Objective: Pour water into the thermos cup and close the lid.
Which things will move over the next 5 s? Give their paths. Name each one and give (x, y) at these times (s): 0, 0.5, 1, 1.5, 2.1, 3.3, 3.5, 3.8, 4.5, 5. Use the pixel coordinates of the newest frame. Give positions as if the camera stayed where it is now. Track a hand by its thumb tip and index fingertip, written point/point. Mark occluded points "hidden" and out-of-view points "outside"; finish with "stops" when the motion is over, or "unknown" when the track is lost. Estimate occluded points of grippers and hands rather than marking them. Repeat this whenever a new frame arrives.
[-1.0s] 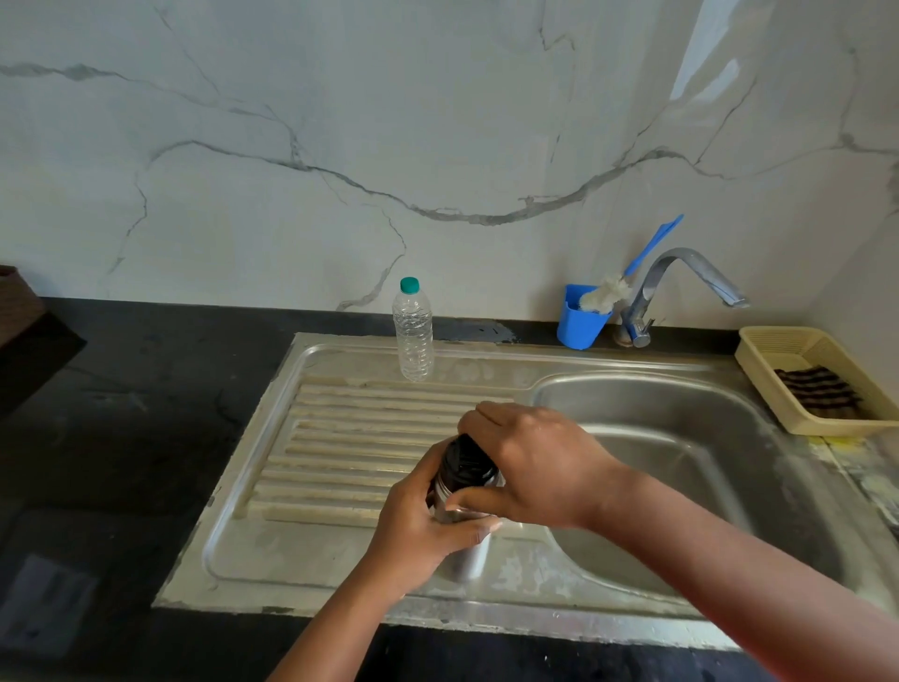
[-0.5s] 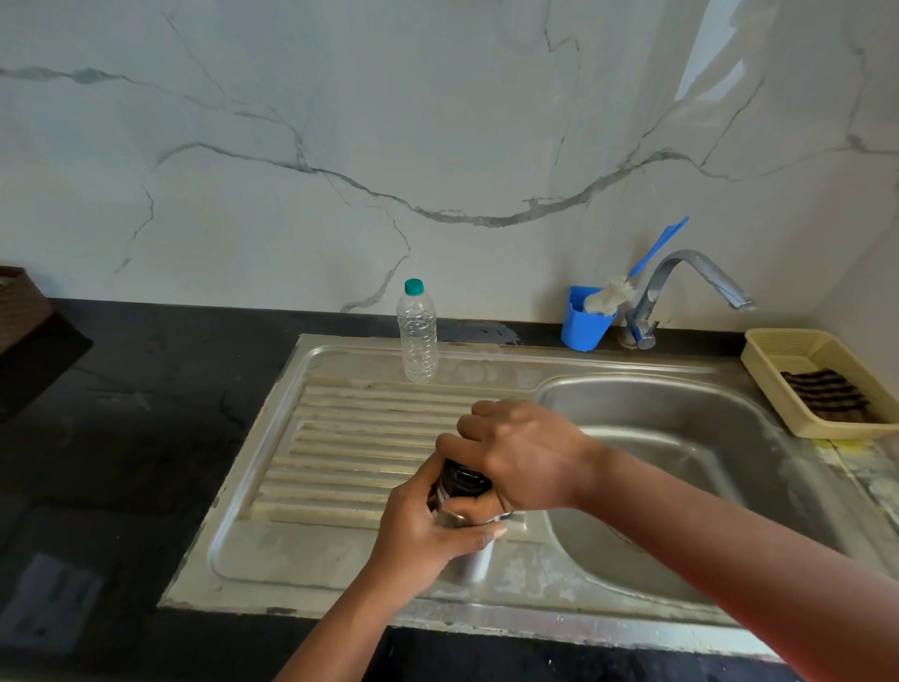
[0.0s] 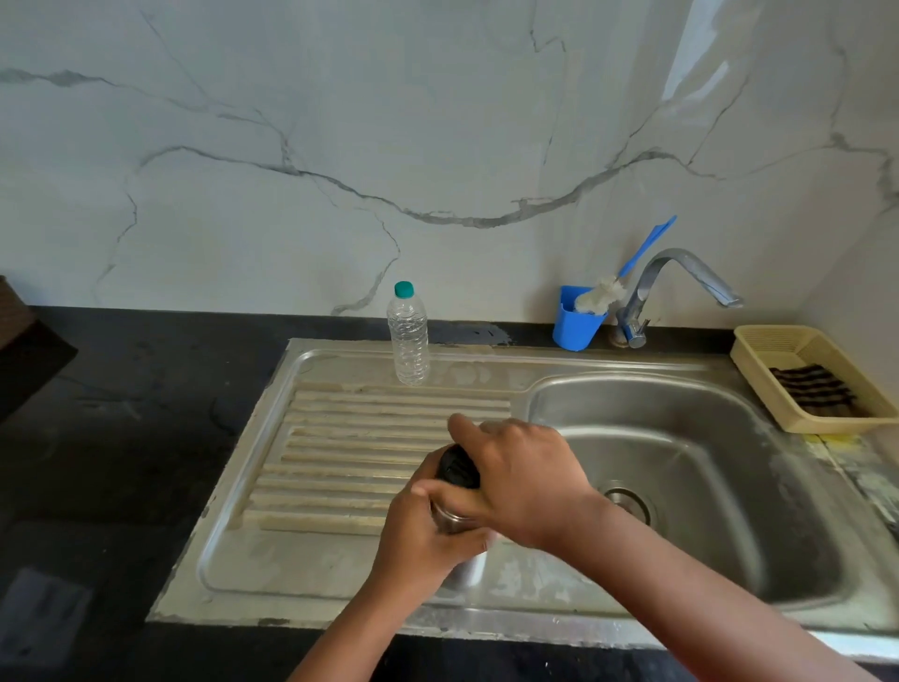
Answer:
steel thermos cup lid: hidden (505, 489) (486, 449) (474, 405) (464, 478) (463, 485) (459, 474) (464, 477) (465, 481) (464, 484)
left hand: (505, 534)/(478, 471) (444, 453)/(473, 480) (430, 396)/(476, 434) (371, 387)/(439, 374) (495, 548)/(464, 459) (490, 542)/(462, 463) (485, 538)/(469, 479) (490, 542)/(465, 468) stops
right hand: (418, 484)/(467, 451) (503, 525)/(500, 450) (494, 476)/(487, 422) (473, 436)/(477, 354) (471, 505)/(443, 426) (481, 496)/(418, 463) (436, 486)/(465, 442) (460, 495)/(427, 435) (473, 502)/(430, 445) (452, 516)/(428, 448)

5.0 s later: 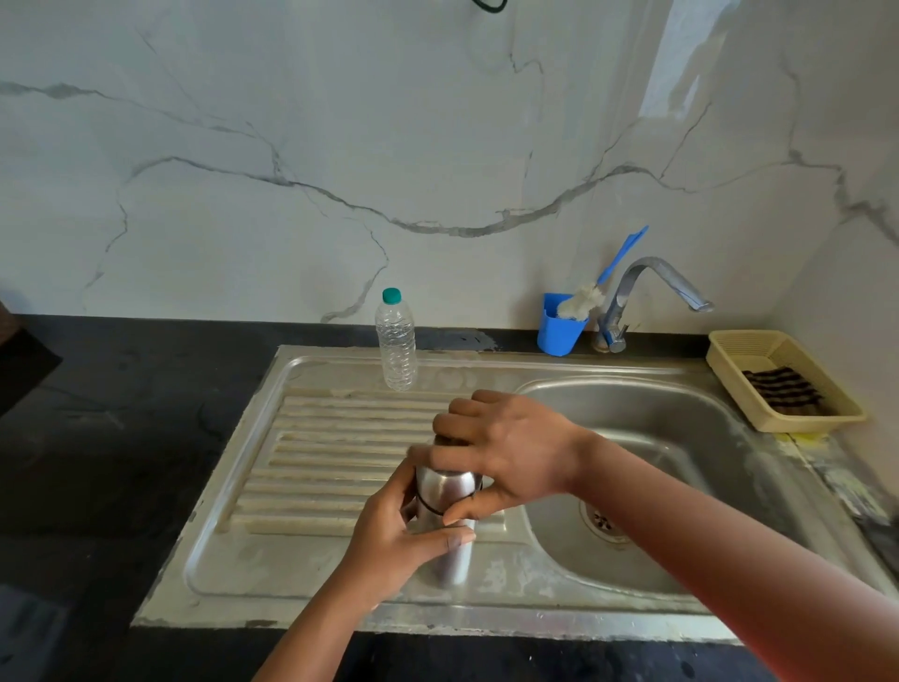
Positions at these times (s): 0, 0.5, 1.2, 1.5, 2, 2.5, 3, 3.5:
steel thermos body: (445, 541) (445, 542) (450, 538) (448, 538) (451, 529) (455, 391) (464, 347) (460, 348)
steel thermos cup lid: (448, 478) (435, 475) (454, 467) (452, 466) (454, 455) (462, 322) (467, 290) (463, 291)
left hand: (475, 536)/(451, 468) (472, 531)/(453, 487) (484, 527)/(448, 462) (470, 543)/(429, 483) (467, 534)/(434, 479) (461, 389)/(446, 347) (466, 344)/(456, 309) (464, 343)/(452, 311)
right hand: (436, 508)/(414, 444) (409, 481)/(447, 446) (448, 539)/(462, 453) (438, 557)/(450, 463) (435, 535)/(451, 470) (441, 386)/(460, 344) (454, 336)/(467, 308) (454, 335)/(463, 310)

